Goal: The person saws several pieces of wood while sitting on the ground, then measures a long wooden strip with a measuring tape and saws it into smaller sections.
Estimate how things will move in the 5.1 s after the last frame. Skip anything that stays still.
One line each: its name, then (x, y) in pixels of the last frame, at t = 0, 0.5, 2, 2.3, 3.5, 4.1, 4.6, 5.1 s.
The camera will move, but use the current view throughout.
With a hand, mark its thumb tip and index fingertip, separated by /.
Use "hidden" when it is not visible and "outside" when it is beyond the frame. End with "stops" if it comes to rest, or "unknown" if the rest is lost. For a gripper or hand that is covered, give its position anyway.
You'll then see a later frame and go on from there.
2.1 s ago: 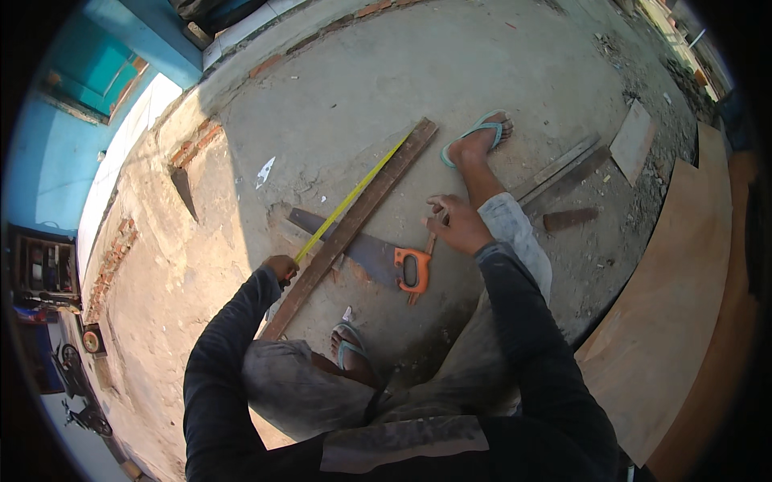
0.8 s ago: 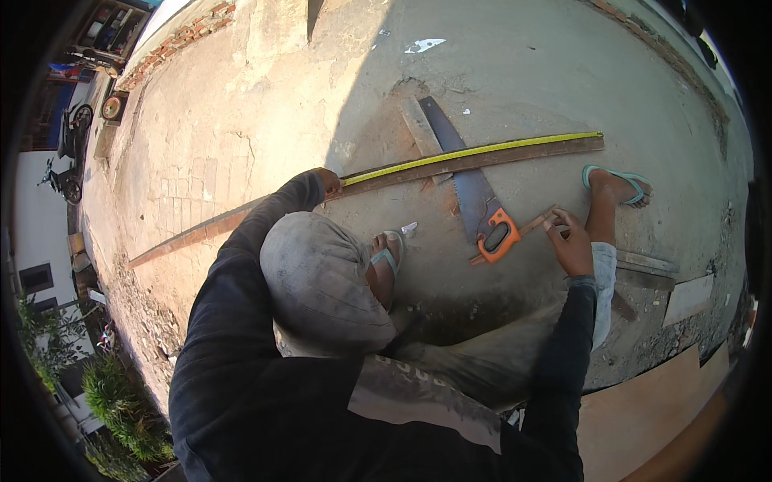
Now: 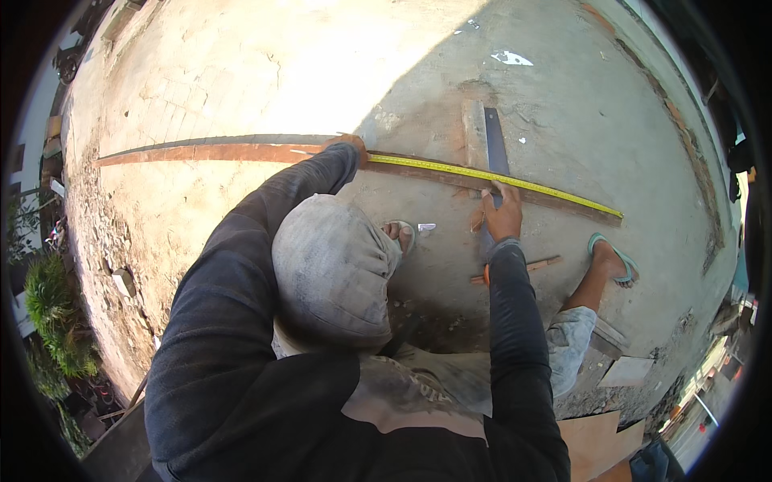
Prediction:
long wooden strip: (372, 166) (372, 166) (369, 162) (367, 161) (379, 125) (388, 136) stops
hand saw with orange handle: (497, 159) (497, 159) (497, 159) (497, 159) (575, 303) (499, 159) (479, 185) (481, 152)
yellow tape measure: (470, 172) (454, 171) hidden hidden hidden hidden hidden hidden
small pencil: hidden (468, 165) (448, 167) (449, 165) hidden hidden hidden hidden
left hand: (367, 157)/(352, 154) (366, 159)/(352, 155) (445, 172)/(420, 161) (445, 172)/(419, 162) (464, 130)/(436, 126) (467, 142)/(436, 140) stops
right hand: (487, 196)/(497, 184) (459, 165)/(465, 163) (451, 171)/(460, 167) (452, 171)/(463, 162) (574, 374)/(598, 365) (488, 227)/(499, 210) (464, 248)/(476, 231) (468, 226)/(479, 210)

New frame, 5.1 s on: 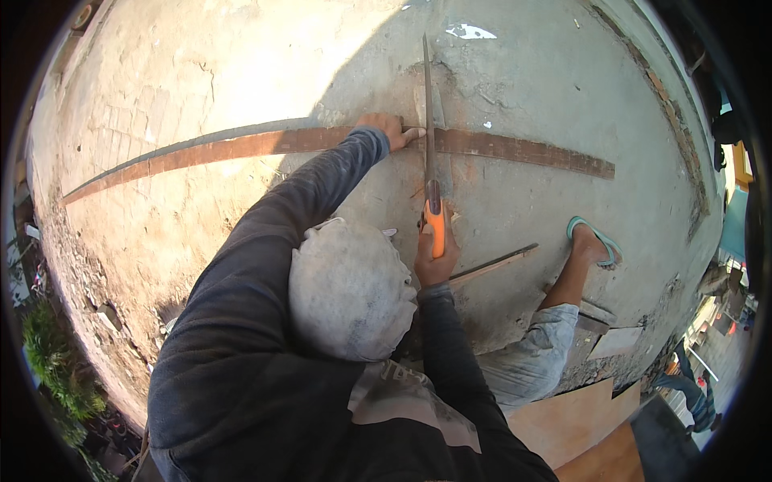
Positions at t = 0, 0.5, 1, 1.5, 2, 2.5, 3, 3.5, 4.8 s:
hand saw with orange handle: (431, 163) (429, 146) (428, 167) (447, 166) (474, 182) (441, 181) (439, 168) (443, 137) (438, 158)
left hand: (424, 132)/(391, 132) (423, 133)/(390, 134) (402, 144)/(389, 119) (391, 156)/(402, 121) (389, 155)/(393, 123) (429, 140)/(394, 133) (433, 139)/(396, 134) (408, 159)/(402, 130) (389, 147)/(396, 128)
right hand: (428, 234)/(440, 213) (426, 224)/(438, 204) (424, 233)/(439, 211) (455, 236)/(465, 214) (466, 259)/(487, 237) (440, 252)/(452, 229) (434, 236)/(452, 214) (436, 218)/(451, 199) (435, 239)/(449, 217)

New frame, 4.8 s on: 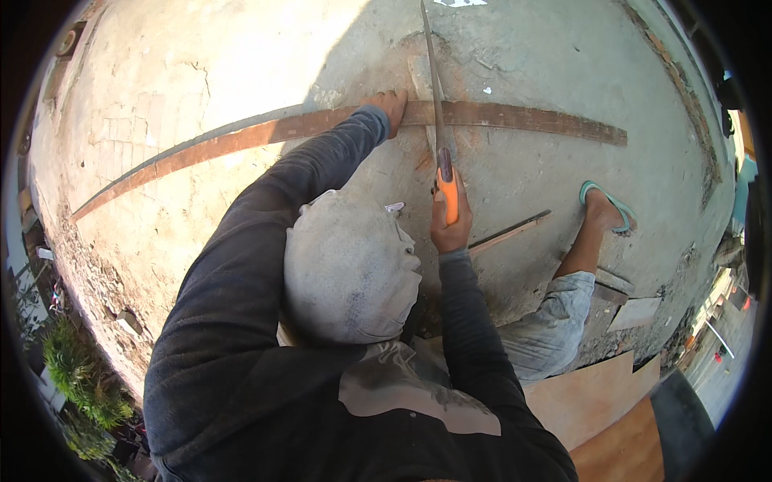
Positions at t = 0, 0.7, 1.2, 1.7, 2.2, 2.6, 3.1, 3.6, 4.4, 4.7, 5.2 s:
long wooden strip: (335, 119) (334, 118) (333, 118) (334, 118) (336, 119) (334, 118) (335, 118) (335, 117) (391, 110) (323, 123) (333, 119)
hand saw with orange handle: (439, 127) (440, 202) (440, 215) (444, 214) (442, 196) (442, 215) (441, 210) (443, 186) (452, 132) (446, 130) (441, 149)
left hand: (389, 121)/(394, 101) (386, 120)/(391, 101) (385, 119)/(390, 100) (386, 119)/(392, 100) (386, 122)/(392, 103) (386, 118)/(393, 99) (387, 123)/(394, 102) (386, 122)/(393, 102) (373, 127)/(382, 105) (428, 115)/(403, 106) (431, 104)/(402, 107)
right hand: (442, 208)/(455, 186) (440, 272)/(457, 247) (440, 277)/(454, 253) (444, 284)/(458, 259) (446, 266)/(460, 240) (442, 284)/(456, 258) (443, 273)/(456, 248) (444, 255)/(456, 230) (448, 208)/(468, 182) (441, 208)/(461, 182) (441, 227)/(457, 201)

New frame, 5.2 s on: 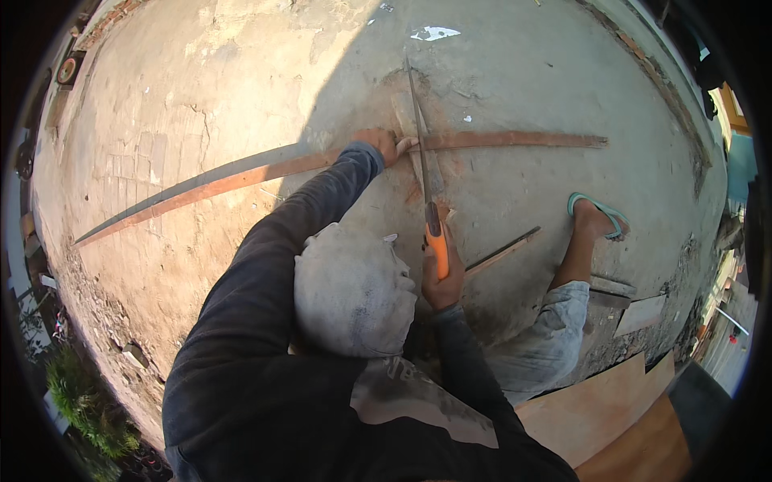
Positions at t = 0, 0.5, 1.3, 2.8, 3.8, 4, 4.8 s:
long wooden strip: (326, 159) (319, 161) (321, 159) (319, 157) (315, 159) (318, 153) (310, 150)
hand saw with orange handle: (426, 181) (431, 158) (436, 249) (433, 194) (428, 195) (435, 210) (430, 220)
left hand: (415, 138)/(389, 143) (407, 158)/(391, 139) (387, 153)/(382, 138) (387, 154)/(381, 138) (375, 158)/(375, 136) (375, 156)/(376, 133) (375, 151)/(381, 127)
right hand: (431, 254)/(445, 228) (436, 234)/(446, 211) (438, 311)/(452, 285) (441, 268)/(454, 242) (433, 265)/(447, 239) (442, 281)/(454, 256) (441, 284)/(453, 259)

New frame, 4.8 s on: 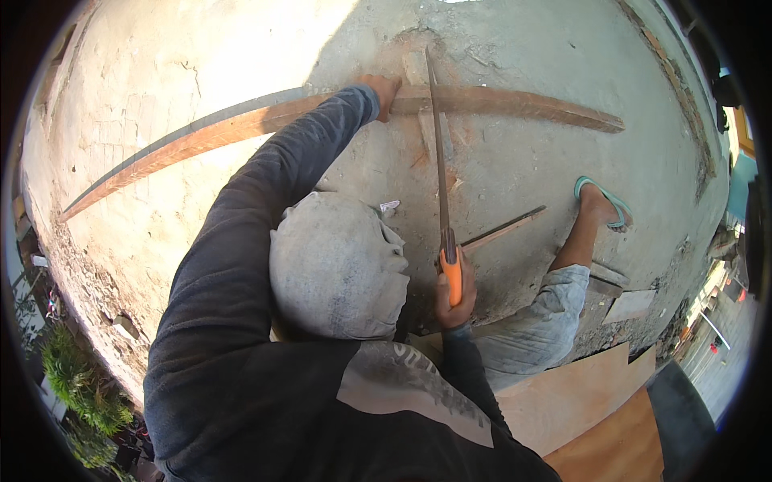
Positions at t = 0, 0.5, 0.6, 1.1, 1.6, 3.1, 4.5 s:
long wooden strip: (314, 106) (315, 99) (318, 98) (330, 114) (326, 115) (323, 116) (319, 121)
hand saw with orange handle: (442, 190) (445, 217) (450, 186) (446, 170) (445, 145) (434, 111) (440, 103)
left hand: (384, 112)/(393, 86) (385, 113)/(392, 85) (386, 115)/(393, 88) (386, 110)/(393, 98) (387, 108)/(393, 96) (389, 114)/(390, 96) (429, 116)/(392, 117)
right hand: (447, 260)/(462, 235) (449, 284)/(461, 259) (451, 255)/(462, 232) (448, 246)/(461, 222) (452, 222)/(464, 199) (440, 194)/(452, 172) (441, 166)/(456, 145)

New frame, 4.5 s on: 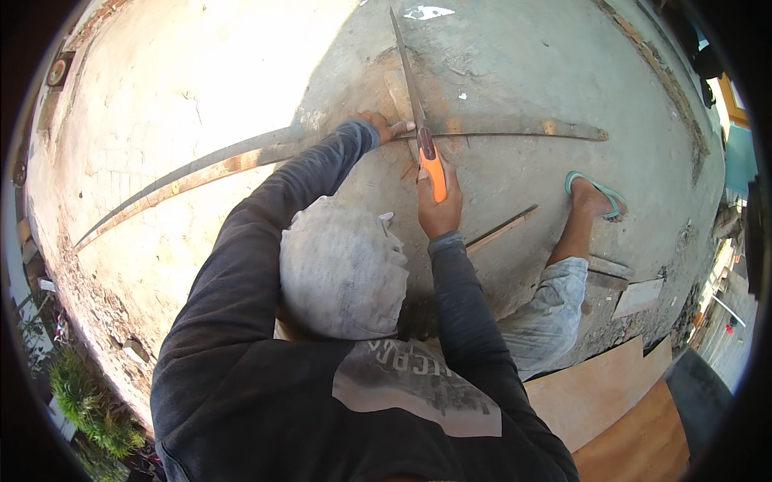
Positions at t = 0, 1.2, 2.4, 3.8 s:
hand saw with orange handle: (419, 114) (428, 195) (423, 141) (426, 157)
left hand: (412, 128)/(379, 133) (414, 121)/(380, 133) (373, 144)/(365, 123) (371, 144)/(363, 124)
right hand: (425, 173)/(437, 152) (433, 264)/(446, 239) (430, 210)/(440, 190) (435, 239)/(445, 218)

